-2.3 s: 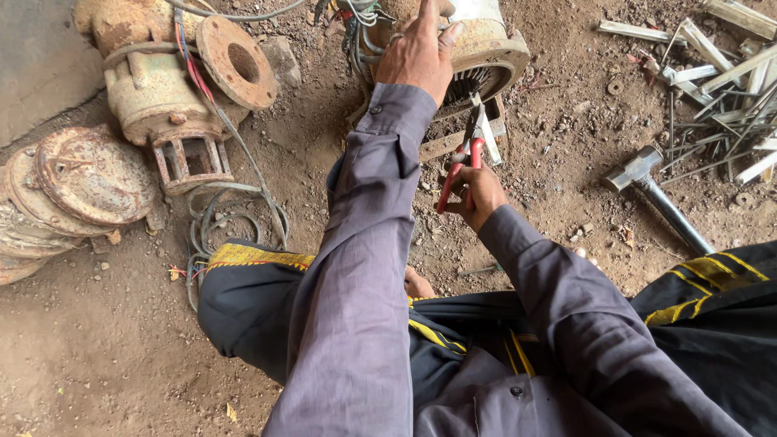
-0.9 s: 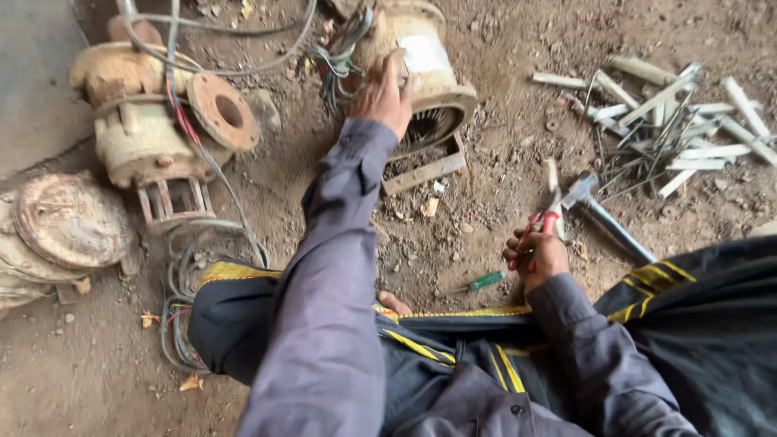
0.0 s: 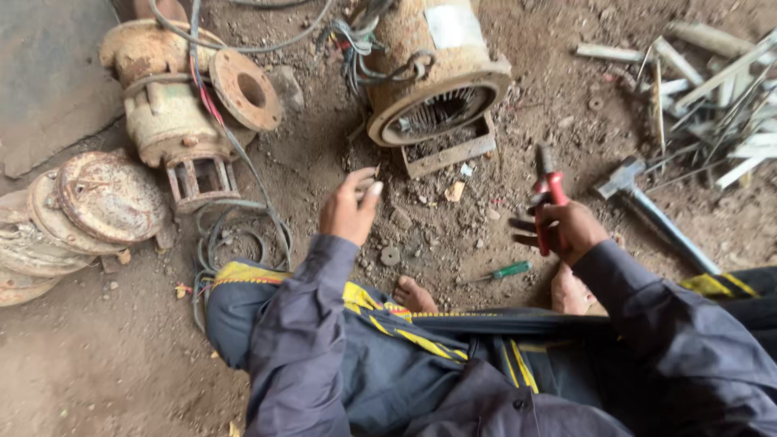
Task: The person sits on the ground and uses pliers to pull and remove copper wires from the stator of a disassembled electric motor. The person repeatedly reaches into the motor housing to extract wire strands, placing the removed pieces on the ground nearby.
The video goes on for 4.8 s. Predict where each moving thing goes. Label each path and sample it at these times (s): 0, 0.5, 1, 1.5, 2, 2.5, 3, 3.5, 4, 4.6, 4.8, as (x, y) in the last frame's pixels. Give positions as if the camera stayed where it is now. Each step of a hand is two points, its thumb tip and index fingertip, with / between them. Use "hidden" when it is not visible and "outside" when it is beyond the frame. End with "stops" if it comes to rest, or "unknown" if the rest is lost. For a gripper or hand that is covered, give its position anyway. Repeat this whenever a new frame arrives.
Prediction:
red-handled pliers: (548, 194) (559, 260) (558, 238) (552, 231) (553, 229) (550, 225) (547, 227) (545, 224) stops
left hand: (376, 186)/(370, 170) (471, 139)/(447, 107) (477, 132)/(457, 111) (463, 115)/(453, 119) (473, 117)/(455, 121) (461, 132)/(446, 131) (458, 126)/(444, 133) (453, 131)/(445, 131) (455, 128)/(422, 110) (461, 122)/(423, 118) (460, 123)/(430, 135)
right hand: (540, 210)/(538, 206) (548, 283)/(542, 264) (547, 261)/(540, 243) (539, 253)/(533, 236) (538, 252)/(533, 236) (536, 250)/(530, 233) (534, 250)/(528, 233) (532, 246)/(526, 231) (530, 247)/(524, 232) stops

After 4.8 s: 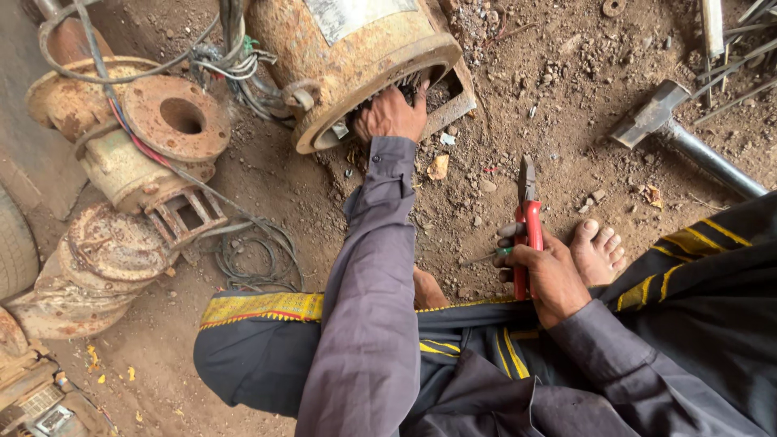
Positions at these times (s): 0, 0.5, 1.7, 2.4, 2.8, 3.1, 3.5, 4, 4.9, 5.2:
red-handled pliers: (527, 221) (521, 224) (530, 235) (531, 238) (527, 232) (516, 240) (517, 235) (515, 232) (509, 226) (503, 229)
left hand: (425, 85)/(395, 105) (419, 78)/(387, 79) (425, 61)/(400, 93) (278, 223)/(257, 195) (309, 213)/(292, 185) (317, 206)/(299, 186) (315, 185)/(292, 161) (325, 168)/(299, 137) (305, 168)/(286, 158) (303, 171)/(285, 156)
right hand: (509, 254)/(504, 233) (508, 258)/(499, 233) (515, 255)/(507, 239) (527, 257)/(515, 246) (525, 254)/(523, 247) (516, 268)/(510, 250) (521, 262)/(519, 246) (520, 258)/(513, 243) (509, 249)/(510, 241) (502, 252)/(501, 241)

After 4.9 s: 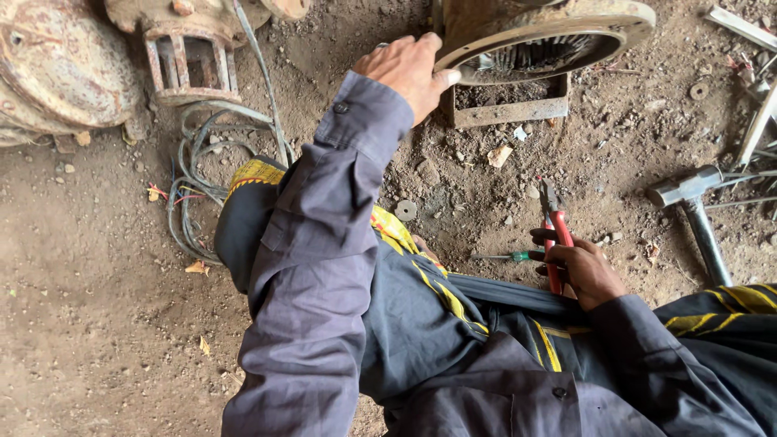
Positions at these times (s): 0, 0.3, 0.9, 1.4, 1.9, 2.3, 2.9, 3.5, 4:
red-handled pliers: (555, 231) (553, 231) (554, 232) (551, 232) (546, 231) (535, 228) (529, 217) (507, 157) (482, 141)
left hand: (456, 75)/(429, 55) (448, 77)/(426, 53) (446, 78)/(429, 44) (443, 78)/(426, 50) (441, 61)/(424, 38) outside outside outside (515, 24)/outside
right hand: (551, 251)/(546, 245) (548, 251)/(541, 242) (548, 252)/(537, 239) (546, 251)/(535, 238) (538, 250)/(528, 234) (529, 247)/(518, 232) (522, 250)/(513, 230) (499, 187)/(496, 162) (473, 179)/(475, 145)

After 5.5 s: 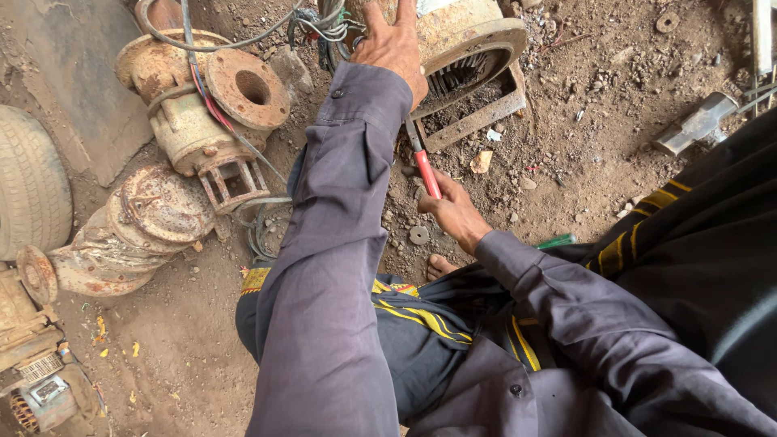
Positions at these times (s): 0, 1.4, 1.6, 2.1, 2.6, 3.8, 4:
red-handled pliers: (424, 166) (440, 178) (446, 176) (450, 171) (460, 169) (457, 185) (454, 188)
white insulation strip: hidden (411, 128) (404, 123) (395, 129) (393, 132) (394, 138) (392, 142)
left hand: (397, 78)/outside (412, 43)/outside (283, 189)/(262, 164) (386, 220)/(388, 205) (394, 208)/(393, 196) (390, 215)/(392, 202) (389, 216)/(392, 202)
right hand: (419, 207)/(415, 163) (440, 214)/(441, 207) (448, 212)/(446, 204) (459, 212)/(454, 202) (469, 200)/(470, 201) (467, 225)/(460, 215) (464, 228)/(460, 220)

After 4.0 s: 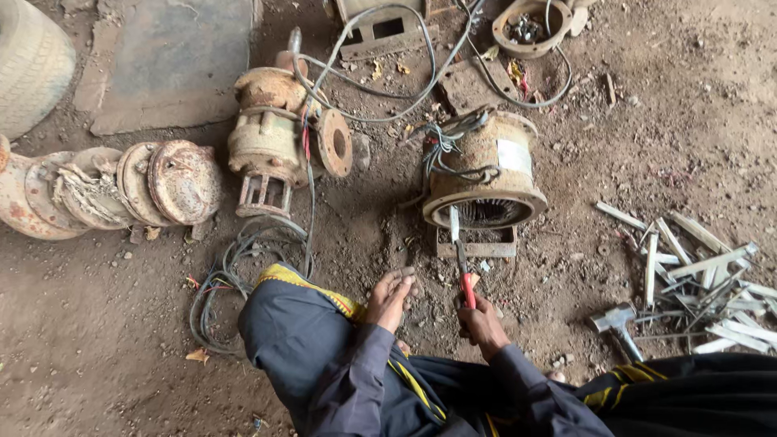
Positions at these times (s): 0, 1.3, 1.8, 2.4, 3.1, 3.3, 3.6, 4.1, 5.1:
red-handled pliers: (465, 280) (621, 342) (615, 319) (480, 262) (481, 239) (482, 240) (482, 239) (481, 241) (484, 296)
white insulation strip: (454, 223) (652, 293) (672, 270) stops
left hand: (408, 278)/(411, 271) (410, 281)/(415, 273) (410, 281)/(415, 271) (402, 281)/(405, 272) (403, 280)/(406, 270) (401, 281)/(405, 270) (400, 280)/(403, 270) (487, 224)/(501, 232) (462, 249)/(489, 267)
right hand: (460, 314)/(458, 307) (602, 344)/(603, 348) (623, 313)/(613, 303) (480, 287)/(471, 266) (480, 257)/(466, 240) (481, 249)/(470, 235) (478, 260)/(472, 237) (473, 271)/(466, 263) (485, 334)/(462, 304)

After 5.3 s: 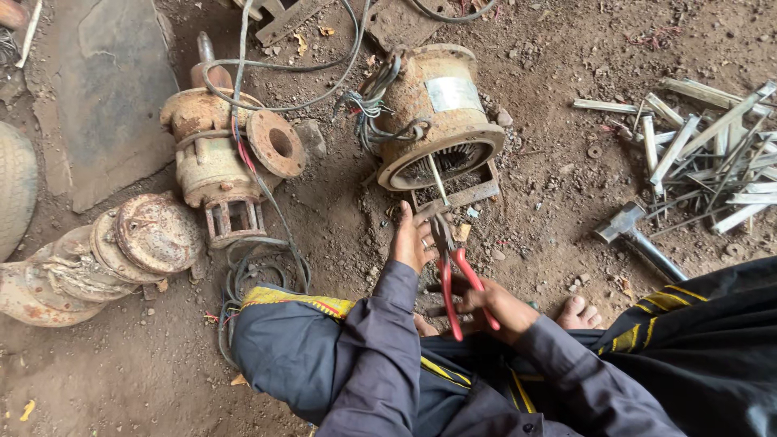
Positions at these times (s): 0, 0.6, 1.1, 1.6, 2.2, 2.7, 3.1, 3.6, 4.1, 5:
red-handled pliers: (454, 267) (434, 219) (431, 213) (437, 209) (513, 290) (655, 190) (551, 276) (559, 292) (524, 283) (475, 262)
white insulation strip: (437, 180) (437, 180) (437, 180) (425, 166) (482, 221) (660, 155) stops
left hand: (403, 203)/(439, 208) (387, 219)/(421, 216) (387, 214)/(425, 211) (391, 225)/(417, 224) (397, 228)/(423, 226) (407, 228)/(425, 229) (424, 220)/(429, 224) (508, 210)/(495, 207) (439, 218)/(433, 221) (418, 143)/(430, 100)
right hand: (463, 306)/(445, 286) (432, 241)/(411, 218) (430, 227)/(404, 214) (433, 222)/(419, 202) (514, 311)/(497, 282) (652, 189)/(643, 187) (567, 298)/(547, 290) (559, 310)/(547, 289) (527, 307)/(513, 301) (473, 286)/(466, 277)

